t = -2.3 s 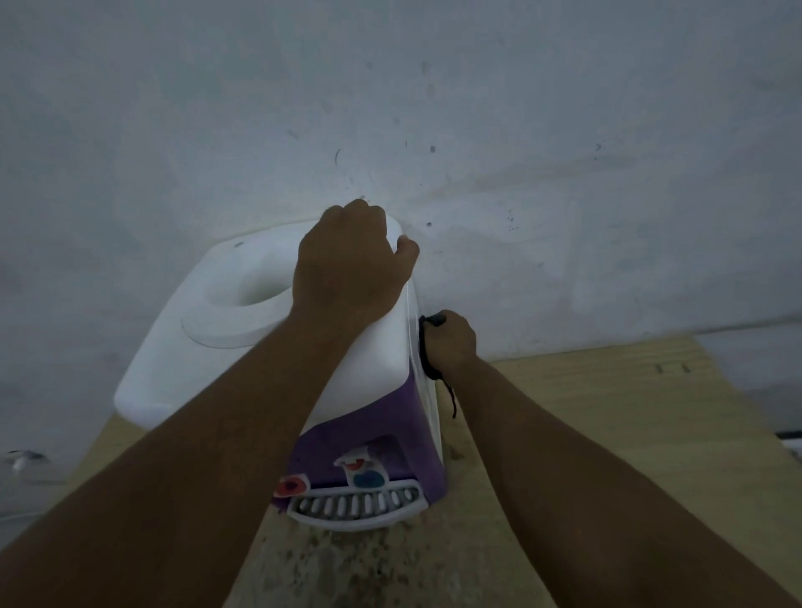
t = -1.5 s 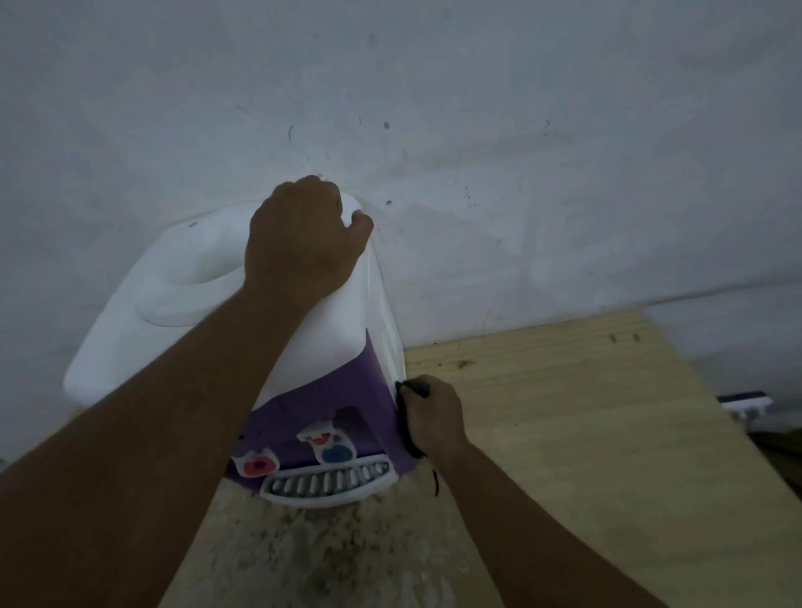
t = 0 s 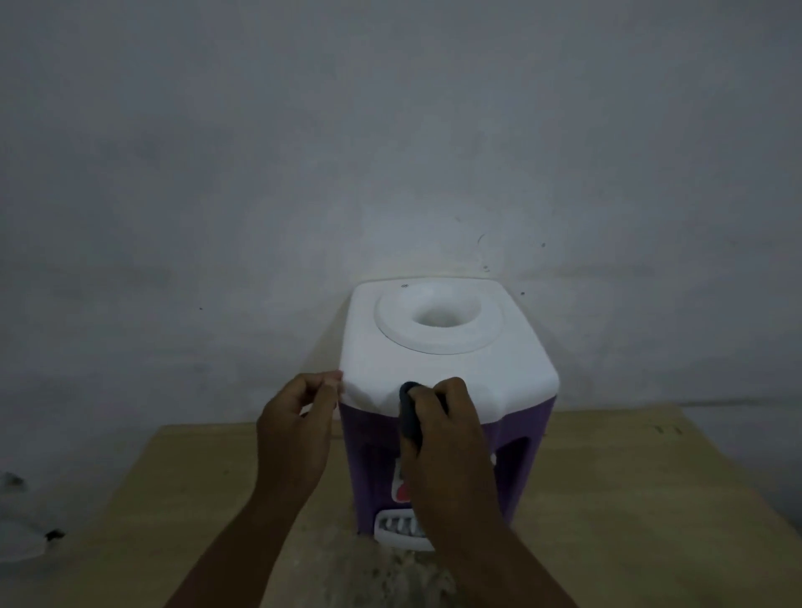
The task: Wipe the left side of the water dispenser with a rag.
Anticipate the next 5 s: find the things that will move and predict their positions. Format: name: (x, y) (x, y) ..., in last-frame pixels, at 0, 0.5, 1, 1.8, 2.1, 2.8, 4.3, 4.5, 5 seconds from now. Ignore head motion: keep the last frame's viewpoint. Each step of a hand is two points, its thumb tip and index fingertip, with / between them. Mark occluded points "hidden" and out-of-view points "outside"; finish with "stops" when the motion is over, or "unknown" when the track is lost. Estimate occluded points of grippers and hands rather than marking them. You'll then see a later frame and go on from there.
dark rag: (411, 411) (316, 381) (395, 345) (362, 346) (352, 346) (417, 390) (459, 363) (436, 395) (362, 316)
left hand: (328, 383)/(342, 382) (270, 375)/(296, 368) (381, 345)/(394, 367) (311, 350)/(335, 348) (312, 351)/(336, 347) (326, 366)/(338, 348) (460, 371)/(461, 362) (435, 390)/(436, 395) (369, 325)/(354, 328)
right hand: (406, 433)/(405, 405) (295, 373)/(321, 356) (382, 319)/(401, 328) (359, 331)/(356, 325) (351, 327)/(350, 327) (423, 349)/(417, 363) (557, 370)/(531, 361) (561, 364)/(535, 355) (448, 291)/(431, 287)

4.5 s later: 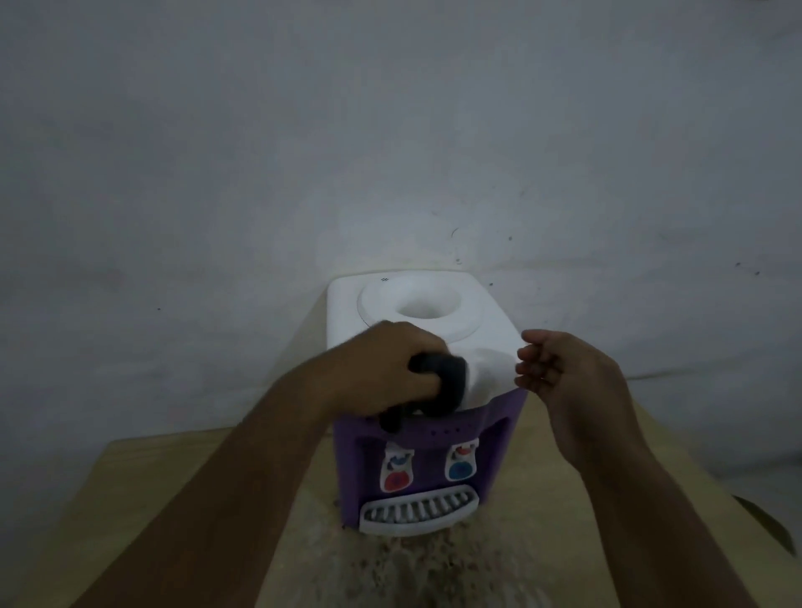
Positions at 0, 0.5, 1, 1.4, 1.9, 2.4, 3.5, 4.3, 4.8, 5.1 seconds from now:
dark rag: (435, 382) (347, 310) (386, 343) (349, 309) (339, 267) (323, 370) (314, 288) (314, 329) (322, 351) (316, 343)
left hand: (434, 378)/(434, 382) (355, 318)/(339, 323) (386, 344)/(388, 341) (353, 317)/(353, 314) (340, 275)/(333, 282) (328, 366)/(329, 378) (317, 288)/(317, 299) (318, 324)/(322, 329) (321, 341)/(328, 353) (319, 338)/(319, 346)
right hand: (544, 346)/(520, 339) (435, 282)/(418, 279) (427, 286)/(417, 288) (414, 294)/(403, 301) (389, 272)/(390, 279) (381, 276)/(386, 275) (376, 280)/(380, 284) stops

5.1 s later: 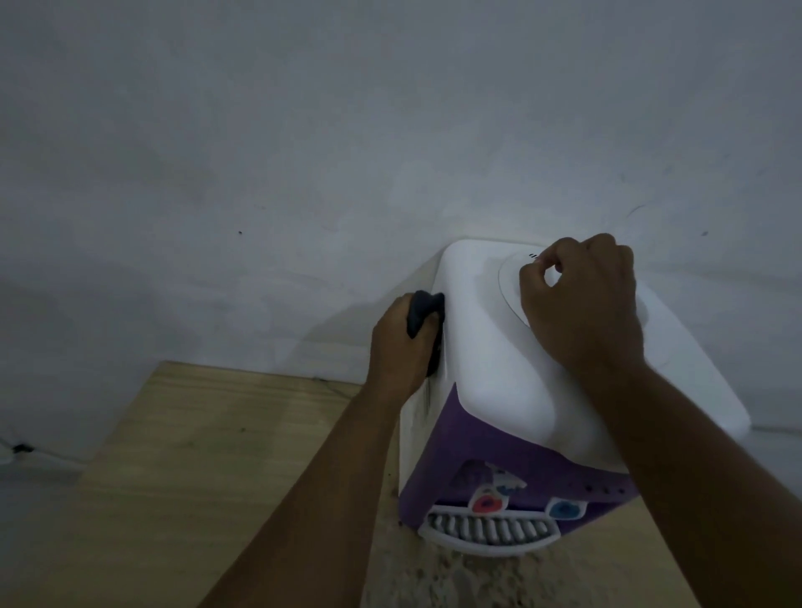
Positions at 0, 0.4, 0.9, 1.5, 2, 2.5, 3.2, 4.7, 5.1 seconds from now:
dark rag: (427, 320) (429, 306) (429, 355) (428, 293) (427, 313) (429, 392) (448, 321) (417, 325) (425, 350)
left hand: (429, 314)/(435, 327) (425, 301)/(438, 314) (433, 343)/(435, 356) (423, 287)/(430, 301) (428, 310)/(428, 329) (434, 383)/(441, 381) (451, 318)/(456, 303) (419, 320)/(425, 326) (433, 346)/(438, 340)
right hand: (541, 263)/(541, 269) (542, 261)/(542, 267) (543, 258)/(544, 267) (540, 262)/(543, 268) (540, 261)/(543, 268) (530, 260)/(535, 267) (529, 261)/(535, 275) (449, 255)/(464, 259) (447, 255)/(460, 259)

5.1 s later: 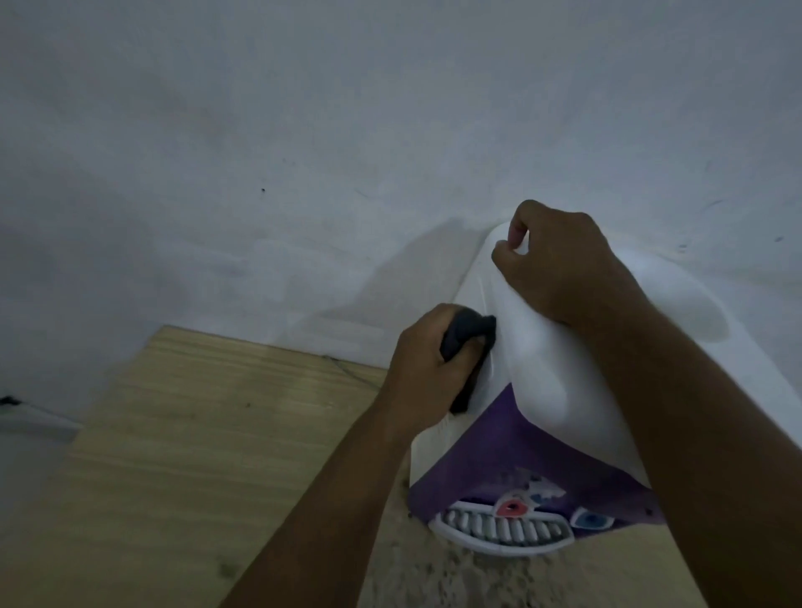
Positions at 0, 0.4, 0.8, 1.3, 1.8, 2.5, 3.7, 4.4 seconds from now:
dark rag: (467, 341) (467, 308) (447, 311) (446, 367) (442, 322) (441, 360) (428, 367) (444, 374)
left hand: (477, 337)/(483, 331) (474, 302)/(474, 308) (448, 304)/(451, 314) (451, 359)/(452, 364) (435, 326)/(445, 331) (445, 353)/(447, 360) (431, 358)/(430, 373) (456, 362)/(453, 365)

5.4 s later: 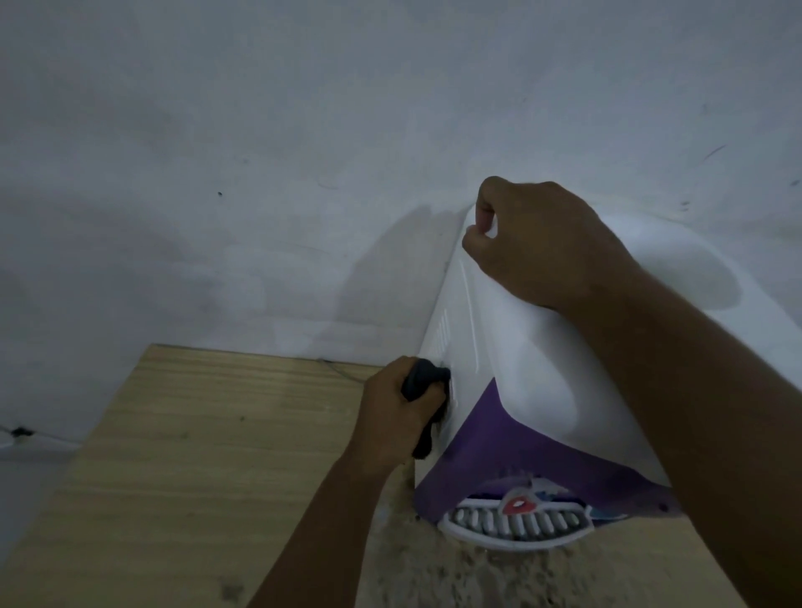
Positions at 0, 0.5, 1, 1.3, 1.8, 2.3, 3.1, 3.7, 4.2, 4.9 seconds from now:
dark rag: (427, 389) (432, 390) (437, 374) (432, 406) (444, 359) (430, 433) (430, 414) (425, 395) (426, 401) (439, 354)
left hand: (439, 383)/(437, 390) (444, 381)/(443, 390) (440, 369)/(448, 364) (444, 397)/(448, 397) (455, 348)/(465, 339) (438, 425)/(453, 424) (439, 405)/(450, 399) (431, 389)/(442, 382) (431, 394)/(440, 389) (440, 347)/(443, 340)
right hand: (475, 215)/(487, 213) (474, 217)/(486, 215) (472, 217)/(484, 215) (474, 219)/(485, 215) (473, 219)/(484, 217) (473, 221)/(485, 219) (472, 221)/(483, 219) (431, 257)/(440, 253) (401, 296)/(435, 291) (405, 279)/(431, 280)

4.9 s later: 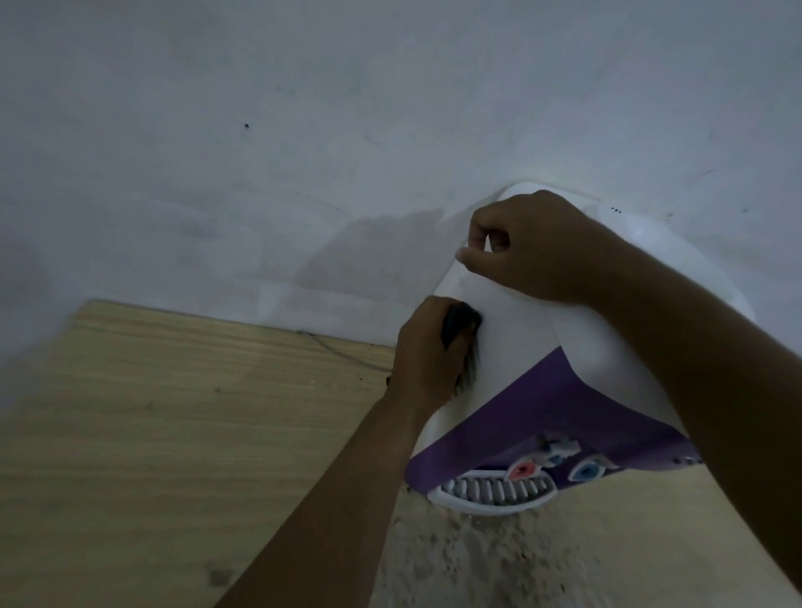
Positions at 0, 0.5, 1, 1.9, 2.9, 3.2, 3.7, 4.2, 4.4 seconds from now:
dark rag: (461, 328) (451, 312) (449, 273) (425, 319) (424, 337) (428, 305) (446, 331) (440, 300) (449, 332)
left hand: (463, 322)/(466, 315) (452, 309)/(444, 322) (450, 271)/(447, 288) (423, 317)/(427, 332) (423, 334)/(423, 346) (428, 302)/(431, 305) (453, 326)/(448, 330) (448, 299)/(443, 306) (461, 325)/(460, 326)
right hand: (457, 249)/(481, 253) (456, 245)/(480, 252) (477, 206)/(493, 230) (476, 207)/(489, 232) (466, 227)/(493, 244) (470, 223)/(494, 242) (465, 229)/(491, 247) stops

